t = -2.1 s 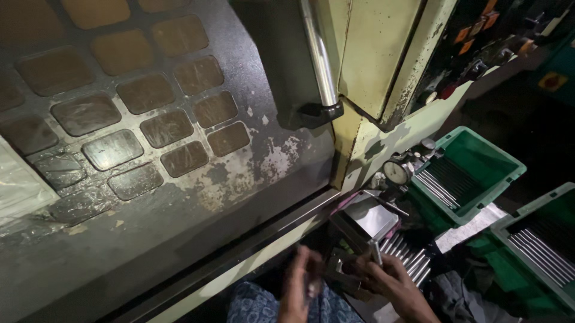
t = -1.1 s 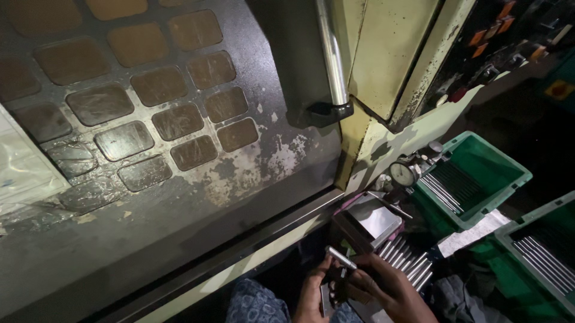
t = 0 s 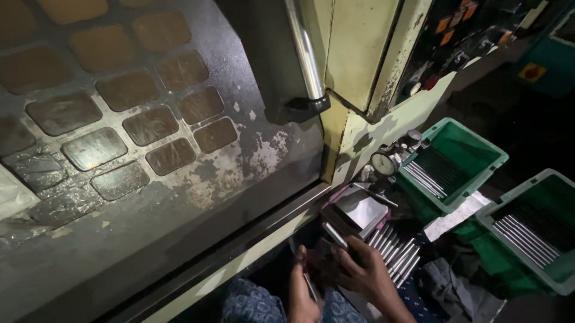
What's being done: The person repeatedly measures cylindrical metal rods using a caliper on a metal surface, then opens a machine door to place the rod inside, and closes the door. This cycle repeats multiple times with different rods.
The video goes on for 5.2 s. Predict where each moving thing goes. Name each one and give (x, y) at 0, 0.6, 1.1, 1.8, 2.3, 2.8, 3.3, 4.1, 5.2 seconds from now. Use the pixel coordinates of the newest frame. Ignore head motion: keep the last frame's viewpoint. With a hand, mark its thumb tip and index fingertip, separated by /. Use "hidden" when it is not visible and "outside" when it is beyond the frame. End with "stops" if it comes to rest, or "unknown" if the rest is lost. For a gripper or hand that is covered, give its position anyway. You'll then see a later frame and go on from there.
shiny steel rod: (338, 238) (318, 255) (345, 225) (374, 192) (374, 194) (375, 194) (376, 194) (415, 182) hidden
left hand: (301, 251)/(316, 251) (298, 244)/(311, 242) (313, 244)/(315, 234) (318, 242)/(319, 234) (309, 246)/(312, 238) (309, 240)/(313, 236) (312, 237)/(317, 239) (354, 245)/(353, 243) (386, 270)/(382, 264)
right hand: (339, 253)/(338, 255) (324, 280)/(327, 261) (391, 209)/(393, 201) (388, 206)/(392, 201) (363, 214)/(367, 204) (363, 213)/(363, 210) (365, 201)/(366, 194) (411, 197)/(408, 195) (407, 244)/(418, 245)

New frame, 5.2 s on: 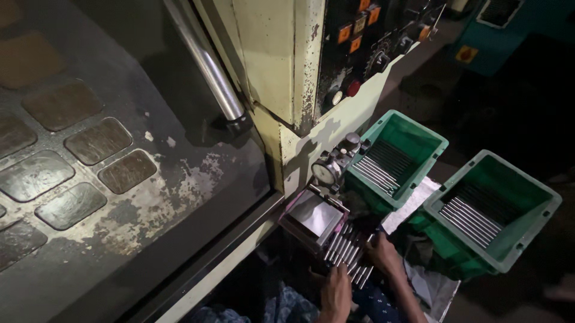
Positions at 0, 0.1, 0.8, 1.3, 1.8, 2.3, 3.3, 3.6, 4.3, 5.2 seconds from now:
shiny steel rod: hidden hidden (343, 258) (289, 241) (163, 137) (161, 127) stops
left hand: (348, 274)/(344, 268) (352, 270)/(348, 263) (337, 268)/(332, 259) (207, 235)/(188, 216) (59, 140)/outside (72, 141)/(5, 116) (73, 142)/(11, 118) stops
right hand: (367, 242)/(377, 240) (368, 241)/(372, 240) (357, 245)/(338, 242) (274, 242)/(263, 231) (149, 134)/(134, 106) (147, 127)/(133, 98) (147, 126)/(132, 101) (151, 127)/(132, 100) (150, 128)/(132, 100) (156, 130)/(135, 100)

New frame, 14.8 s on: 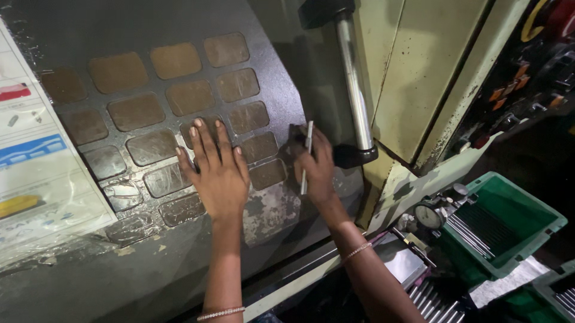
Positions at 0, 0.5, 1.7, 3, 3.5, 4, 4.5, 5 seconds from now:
right hand: (299, 153)/(300, 134) (287, 159)/(281, 146) (296, 158)/(284, 136) (296, 156)/(293, 140) (299, 150)/(295, 131) (301, 153)/(296, 132) (309, 152)/(302, 126) (307, 153)/(302, 127)

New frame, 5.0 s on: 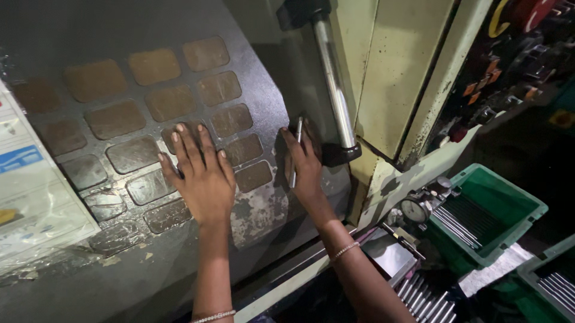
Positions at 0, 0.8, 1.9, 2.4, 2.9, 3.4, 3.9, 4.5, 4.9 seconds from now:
shiny steel rod: (296, 152) (296, 152) (307, 192) (388, 242) (379, 239) (387, 251) (381, 255) (371, 237) (379, 234)
left hand: (220, 151)/(200, 128) (219, 151)/(201, 128) (221, 154)/(204, 129) (334, 124)/(305, 111) (356, 112)/(356, 108) (355, 113)/(352, 111) (354, 118)/(350, 113) (354, 120)/(351, 118) (353, 123)/(348, 117)
right hand: (293, 154)/(286, 128) (293, 153)/(286, 129) (299, 185)/(294, 168) (382, 230)/(368, 225) (398, 237)/(385, 238) (392, 246)/(384, 248) (389, 248)/(380, 251) (393, 236)/(378, 230) (383, 230)/(371, 226)

